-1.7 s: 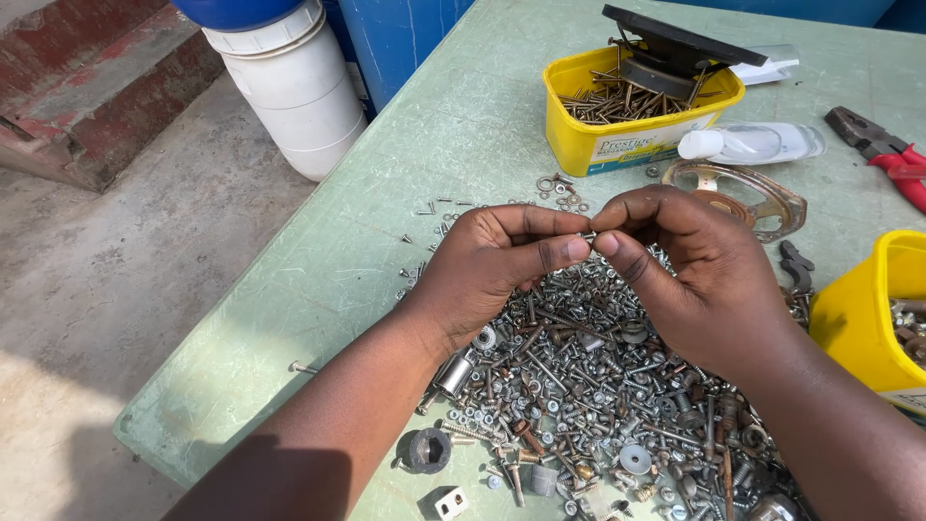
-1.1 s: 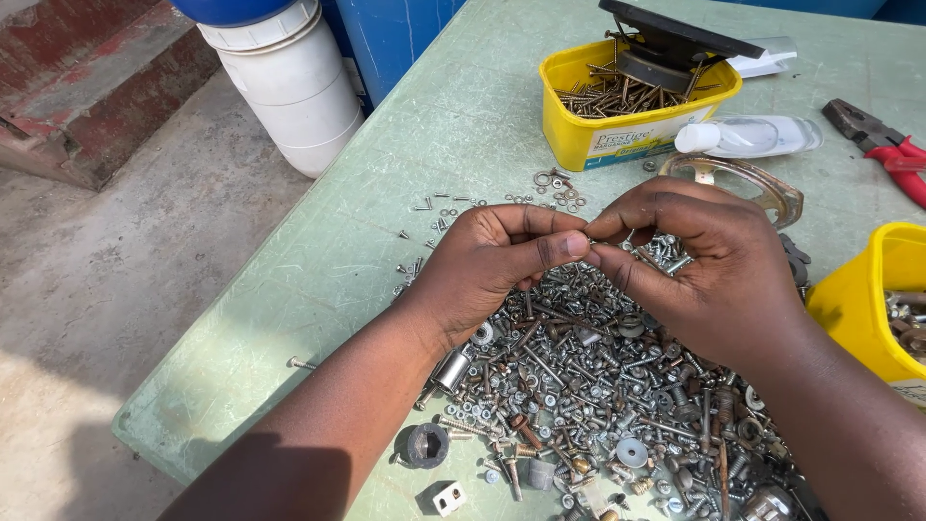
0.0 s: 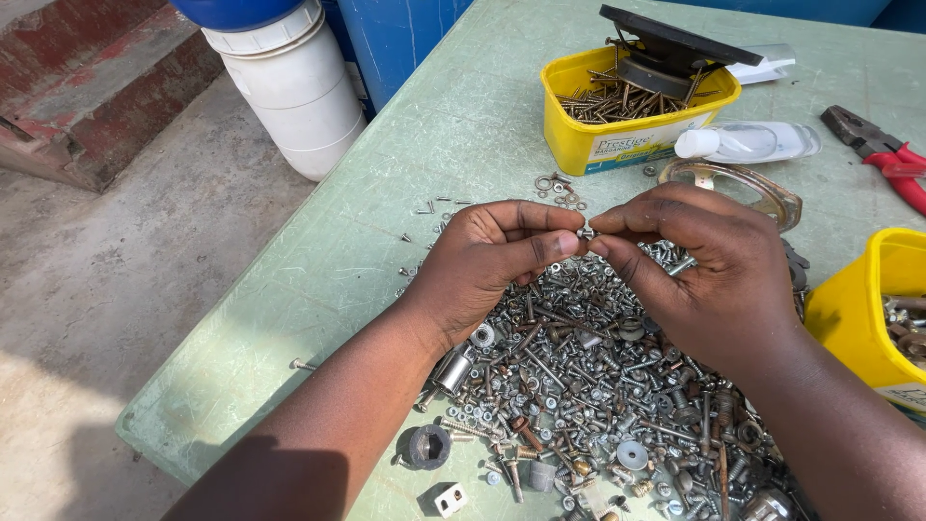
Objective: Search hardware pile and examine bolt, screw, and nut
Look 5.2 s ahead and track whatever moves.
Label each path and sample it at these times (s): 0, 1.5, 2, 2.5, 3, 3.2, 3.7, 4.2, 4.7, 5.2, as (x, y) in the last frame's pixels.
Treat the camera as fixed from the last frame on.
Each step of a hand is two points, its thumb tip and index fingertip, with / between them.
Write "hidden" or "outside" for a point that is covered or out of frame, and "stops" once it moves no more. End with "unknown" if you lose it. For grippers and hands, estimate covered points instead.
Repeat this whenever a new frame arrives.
short silver screw: (586, 232) (584, 242) (584, 249) stops
small silver nut: (587, 233) (590, 241) (588, 248) stops
left hand: (573, 244)/(579, 225) (578, 250)/(580, 244) (576, 254)/(582, 248) (578, 254)/(584, 248) (579, 256)/(582, 248) (578, 257)/(585, 250) stops
right hand: (597, 238)/(599, 225) (598, 246)/(600, 243) (597, 246)/(601, 257) (612, 230)/(605, 266) (600, 255)/(600, 245) (605, 239)/(641, 283) (601, 259)/(603, 251) (596, 259)/(603, 261) (603, 244)/(619, 278) (604, 253)/(602, 250)

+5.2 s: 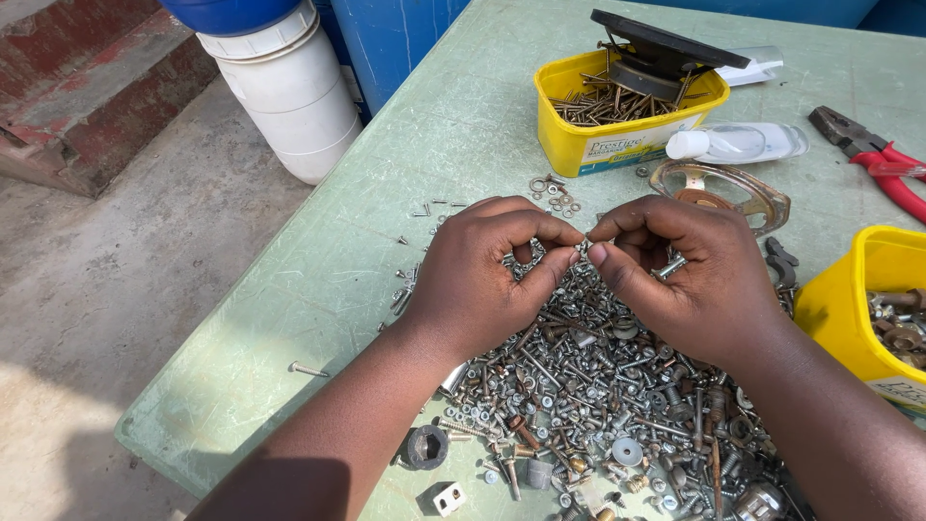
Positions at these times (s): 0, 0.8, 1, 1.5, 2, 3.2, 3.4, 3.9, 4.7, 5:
short silver screw: (582, 246) (584, 249) (581, 249) (583, 249) (584, 254) (631, 216) (691, 192) (906, 312) hidden hidden
small silver nut: (586, 246) (587, 247) (584, 249) (586, 249) (587, 254) (635, 214) (695, 192) (914, 313) hidden hidden
left hand: (572, 253)/(580, 244) (573, 256)/(579, 246) (573, 253)/(578, 248) (574, 254)/(581, 248) (577, 256)/(582, 248) (481, 232)/(479, 225) (452, 239)/(451, 234) (465, 296)/(466, 282) (494, 339)/(493, 336) (557, 371)/(563, 339)
right hand: (595, 250)/(593, 247) (597, 240)/(596, 260) (588, 253)/(590, 267) (595, 245)/(596, 264) (595, 261)/(597, 260) (628, 231)/(636, 220) (686, 218)/(702, 194) (910, 340)/outside (925, 335)/outside (806, 388)/(801, 357)

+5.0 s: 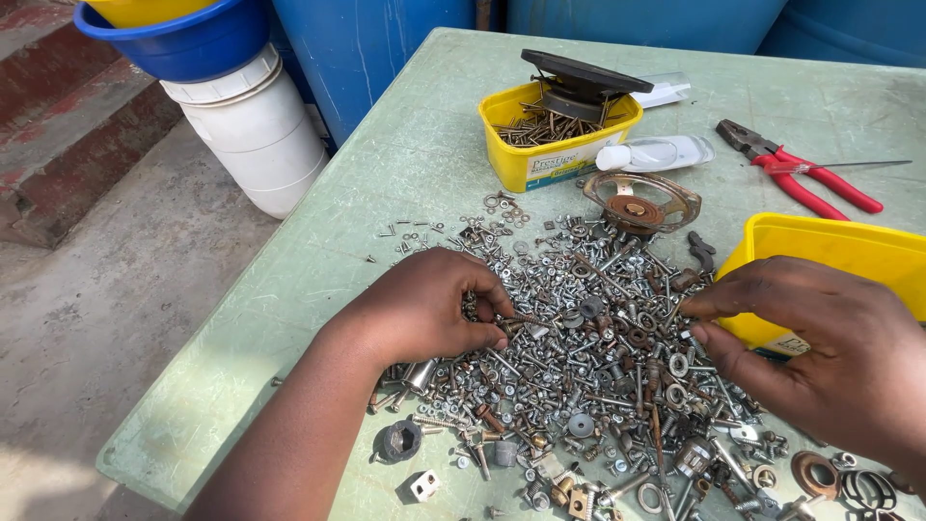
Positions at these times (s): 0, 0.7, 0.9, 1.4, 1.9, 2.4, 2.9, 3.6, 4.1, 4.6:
small silver bolt: hidden hidden hidden hidden (550, 317) (522, 324) (530, 316) (558, 290) (529, 271) (460, 223)
left hand: (506, 348)/(510, 321) (515, 370)/(525, 355) (521, 355)/(524, 338) (539, 367)/(545, 344) (549, 333)/(536, 328) (509, 334)/(511, 337) (532, 333)/(526, 322) (566, 302)/(561, 290) (531, 280)/(532, 269) (456, 229)/(469, 221)
right hand: (696, 333)/(691, 309) (587, 379)/(576, 371) (592, 372)/(577, 365) (580, 374)/(575, 361) (609, 342)/(600, 314) (625, 360)/(615, 340) (654, 367)/(636, 345) (701, 332)/(683, 315) (729, 319)/(705, 302) (747, 300)/(729, 283)

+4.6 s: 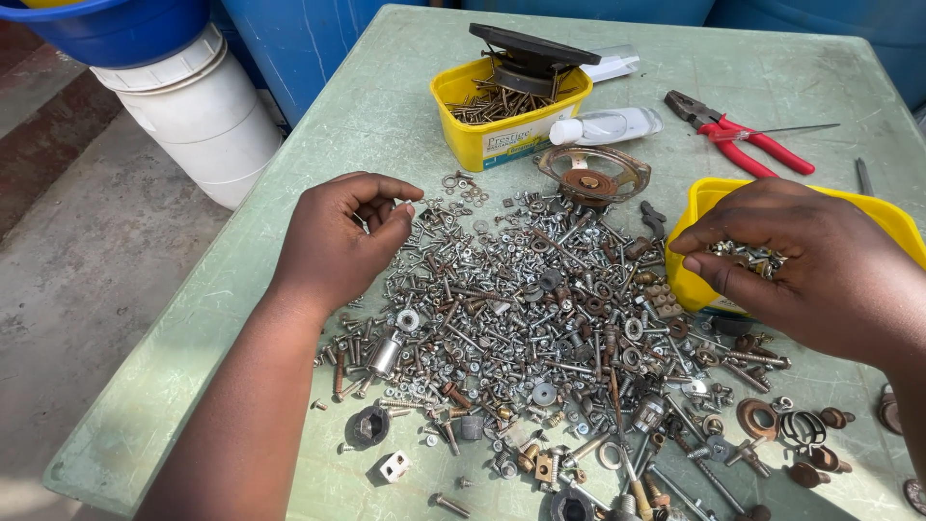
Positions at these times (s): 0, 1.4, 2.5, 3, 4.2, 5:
small silver bolt: (411, 203) (356, 201) (355, 211) (358, 213) (377, 219) (381, 223)
left hand: (407, 209)/(421, 200) (353, 211)/(361, 200) (349, 217)/(358, 211) (350, 219)/(360, 213) (376, 225)/(382, 222) (383, 231)/(387, 224)
right hand: (696, 263)/(679, 247) (459, 189)/(450, 187) (410, 311)/(404, 297) (430, 292)/(429, 282) (472, 354)/(456, 361) (420, 387)/(419, 383)

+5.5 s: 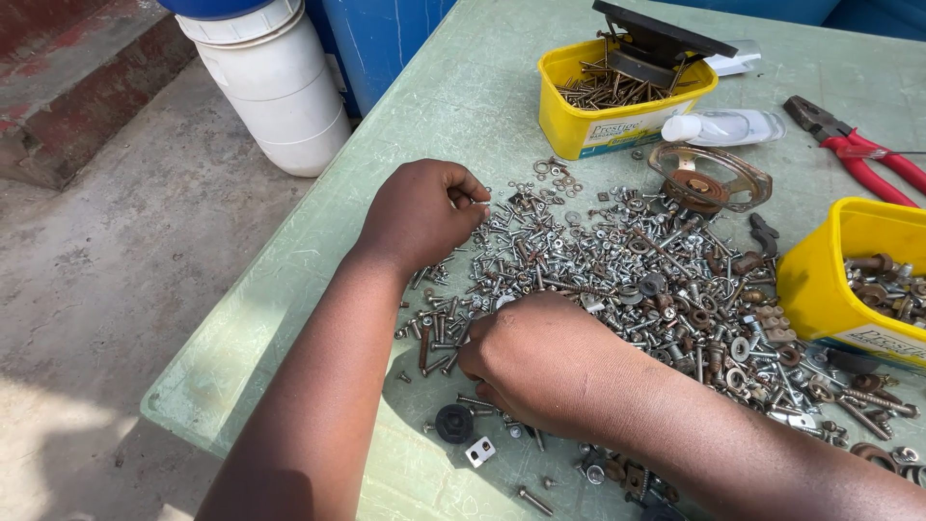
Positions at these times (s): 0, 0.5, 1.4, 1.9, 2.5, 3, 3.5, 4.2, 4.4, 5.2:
small silver bolt: (482, 203) (488, 201) (605, 284) (604, 300) (607, 303) (603, 290) (595, 286) (602, 292) (602, 296) (610, 315)
left hand: (483, 209)/(485, 204) (490, 208)/(492, 200) (608, 298)/(625, 288) (609, 314)/(619, 303) (611, 316)/(621, 305) (605, 302)/(619, 292) (598, 300)/(608, 288) (606, 302)/(616, 294) (606, 307)/(613, 297) (607, 327)/(597, 318)
right hand: (485, 383)/(497, 371) (487, 376)/(508, 373) (634, 296)/(631, 278) (632, 303)/(617, 285) (731, 325)/(712, 309) (761, 398)/(739, 394) (839, 395)/(818, 359) (818, 389)/(796, 371) (826, 388)/(802, 364) (899, 454)/(887, 436)

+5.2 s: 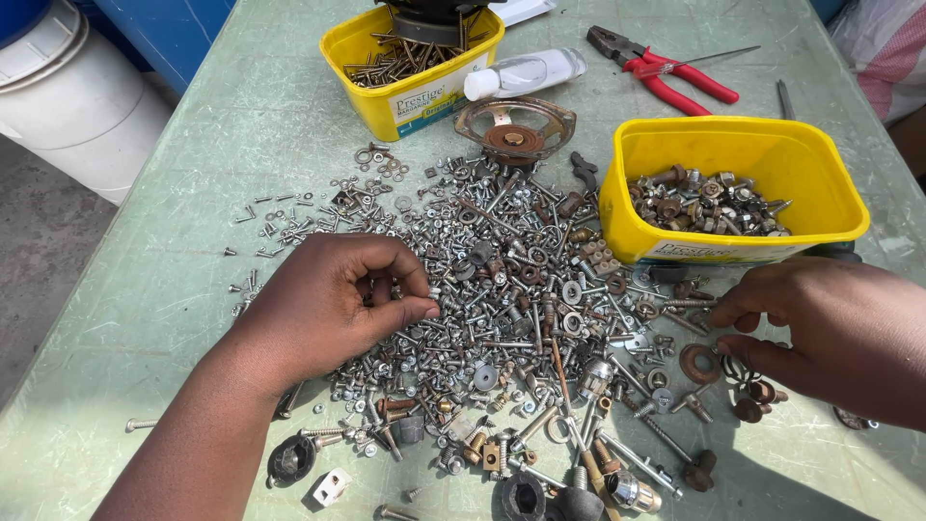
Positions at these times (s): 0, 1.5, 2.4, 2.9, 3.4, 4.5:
small silver bolt: (433, 297) (588, 282) (604, 310) (607, 301) (605, 299) (608, 308)
left hand: (434, 310)/(418, 305) (588, 297)/(583, 282) (599, 315)/(603, 309) (596, 308)/(605, 300) (593, 305)/(601, 296) (595, 311)/(609, 303)
right hand: (723, 341)/(716, 326) (720, 352)/(726, 351) (622, 318)/(605, 302) (624, 315)/(612, 292) (622, 317)/(611, 287) (625, 312)/(620, 313)

